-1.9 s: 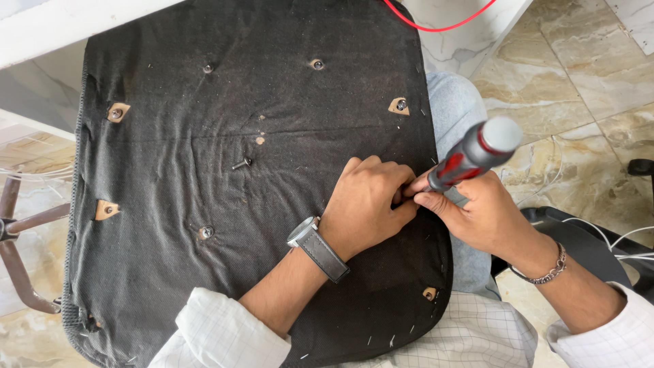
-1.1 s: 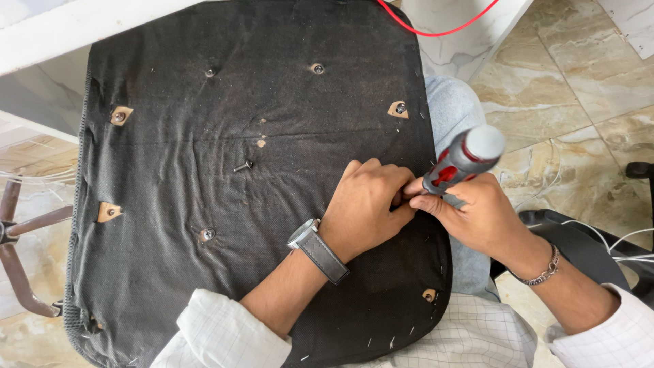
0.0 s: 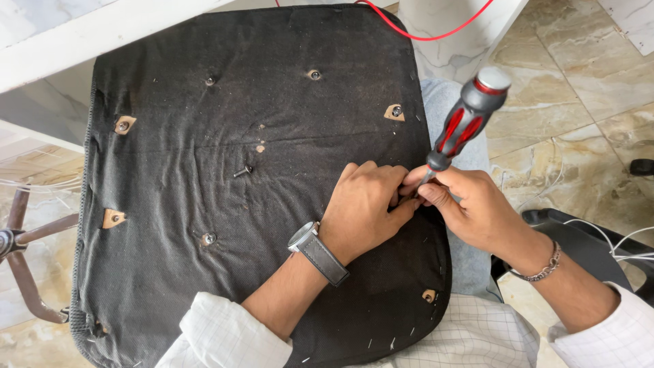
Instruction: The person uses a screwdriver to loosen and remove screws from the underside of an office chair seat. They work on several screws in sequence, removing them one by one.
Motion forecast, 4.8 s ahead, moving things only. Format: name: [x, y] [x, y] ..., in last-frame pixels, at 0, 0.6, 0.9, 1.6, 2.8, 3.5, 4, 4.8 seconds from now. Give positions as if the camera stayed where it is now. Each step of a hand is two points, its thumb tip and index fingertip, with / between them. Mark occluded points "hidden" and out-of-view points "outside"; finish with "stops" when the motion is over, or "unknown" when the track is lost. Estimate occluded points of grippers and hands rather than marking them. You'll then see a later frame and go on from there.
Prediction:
red and grey screwdriver: [462, 128] [448, 150] [432, 185] [466, 166] [346, 152] [320, 112] [330, 107] [303, 119]
black office chair seat: [262, 176] [262, 176] [262, 176] [262, 176] [280, 177] [314, 175] [289, 175] [289, 175]
dark metal screw: [209, 239] [209, 239] [209, 239] [209, 239] [209, 239] [209, 239] [209, 239] [223, 242]
left hand: [415, 204]/[400, 199] [414, 207]/[401, 201] [411, 207]/[408, 193] [411, 208]/[406, 197] [122, 215]/[95, 241] [169, 206]/[168, 230] [229, 244]/[217, 221] [256, 227]/[257, 214]
right hand: [420, 189]/[410, 186] [414, 198]/[411, 195] [402, 209]/[414, 202] [409, 204]/[414, 201] [378, 193]/[382, 192] [352, 169]/[346, 190] [347, 161]/[344, 190] [261, 190]/[267, 207]

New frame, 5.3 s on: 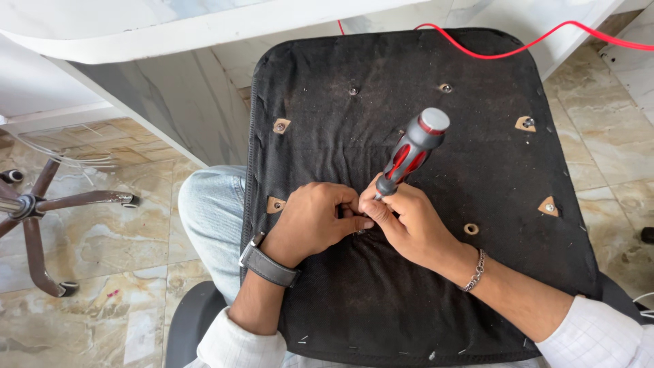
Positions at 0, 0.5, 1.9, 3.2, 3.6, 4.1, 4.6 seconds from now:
red and grey screwdriver: [409, 156] [374, 148] [385, 177] [401, 155] [399, 164] [397, 175] [410, 169]
right hand: [361, 205]/[365, 209] [353, 204]/[360, 205] [358, 218]/[367, 208] [366, 209]/[369, 200] [369, 208]/[360, 206] [365, 213]/[357, 213] [366, 213]/[361, 210]

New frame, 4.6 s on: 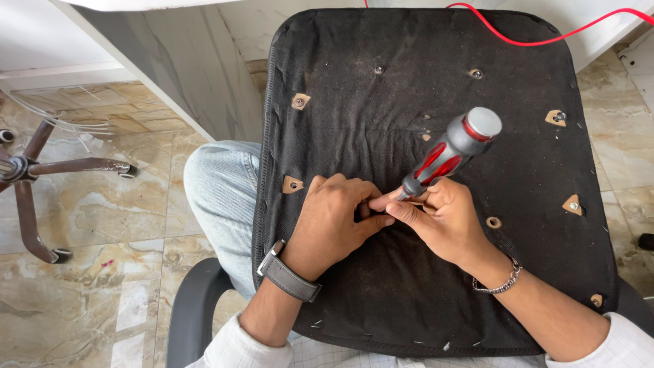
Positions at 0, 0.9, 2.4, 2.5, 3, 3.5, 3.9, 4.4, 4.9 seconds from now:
red and grey screwdriver: [442, 160] [432, 167] [429, 145] [431, 144] [432, 138] [424, 154] [430, 182] [425, 162] [451, 149]

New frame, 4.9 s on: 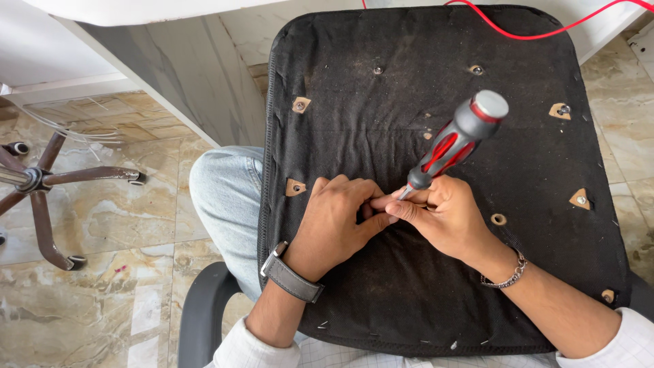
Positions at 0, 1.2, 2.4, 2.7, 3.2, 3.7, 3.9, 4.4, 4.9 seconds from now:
red and grey screwdriver: [450, 146] [404, 188] [438, 156] [433, 162] [433, 144] [421, 140] [441, 151] [449, 155] [445, 144]
left hand: [396, 218]/[379, 211] [386, 220]/[388, 179] [394, 220]/[380, 206] stops
right hand: [388, 208]/[381, 202] [381, 219]/[380, 200] [397, 201]/[385, 200] [389, 205]/[383, 198] [392, 202]/[385, 191] [394, 206]/[386, 198] [391, 202]/[385, 199] [390, 205]/[379, 201] [393, 200]/[392, 187]

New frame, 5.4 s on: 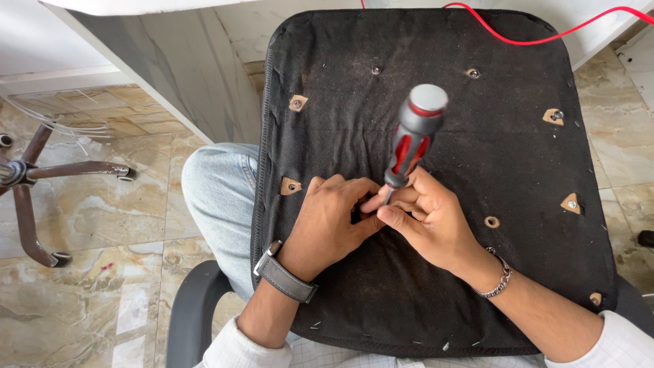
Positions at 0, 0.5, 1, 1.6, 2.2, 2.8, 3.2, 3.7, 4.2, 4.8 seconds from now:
red and grey screwdriver: [410, 146] [387, 161] [430, 153] [447, 147] [436, 148] [407, 155] [414, 142] [432, 140] [432, 144] [405, 174]
right hand: [384, 211]/[384, 195] [387, 210]/[376, 211] [390, 206]/[389, 198] [392, 205]/[390, 196] [392, 206]/[386, 200] [384, 209]/[387, 200] [386, 209]/[389, 199] [392, 206]/[385, 200] [388, 207]/[394, 192] [384, 217]/[386, 206]

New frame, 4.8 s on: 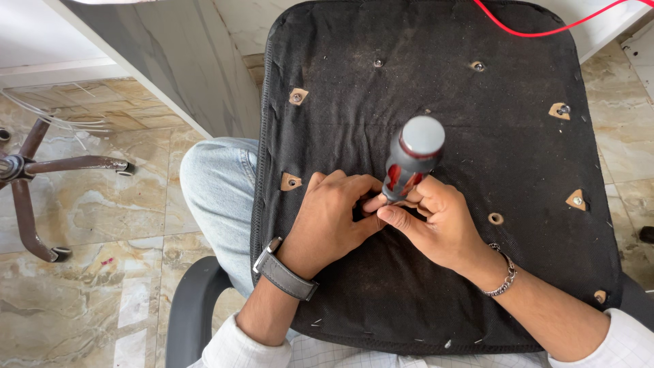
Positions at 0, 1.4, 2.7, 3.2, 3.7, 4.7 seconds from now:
red and grey screwdriver: [407, 169] [435, 148] [403, 173] [421, 171] [461, 134] [459, 133]
right hand: [385, 212]/[387, 201] [391, 204]/[384, 198] [382, 211]/[384, 194] [383, 210]/[382, 206] [392, 199]/[386, 193] [391, 200]/[386, 196]

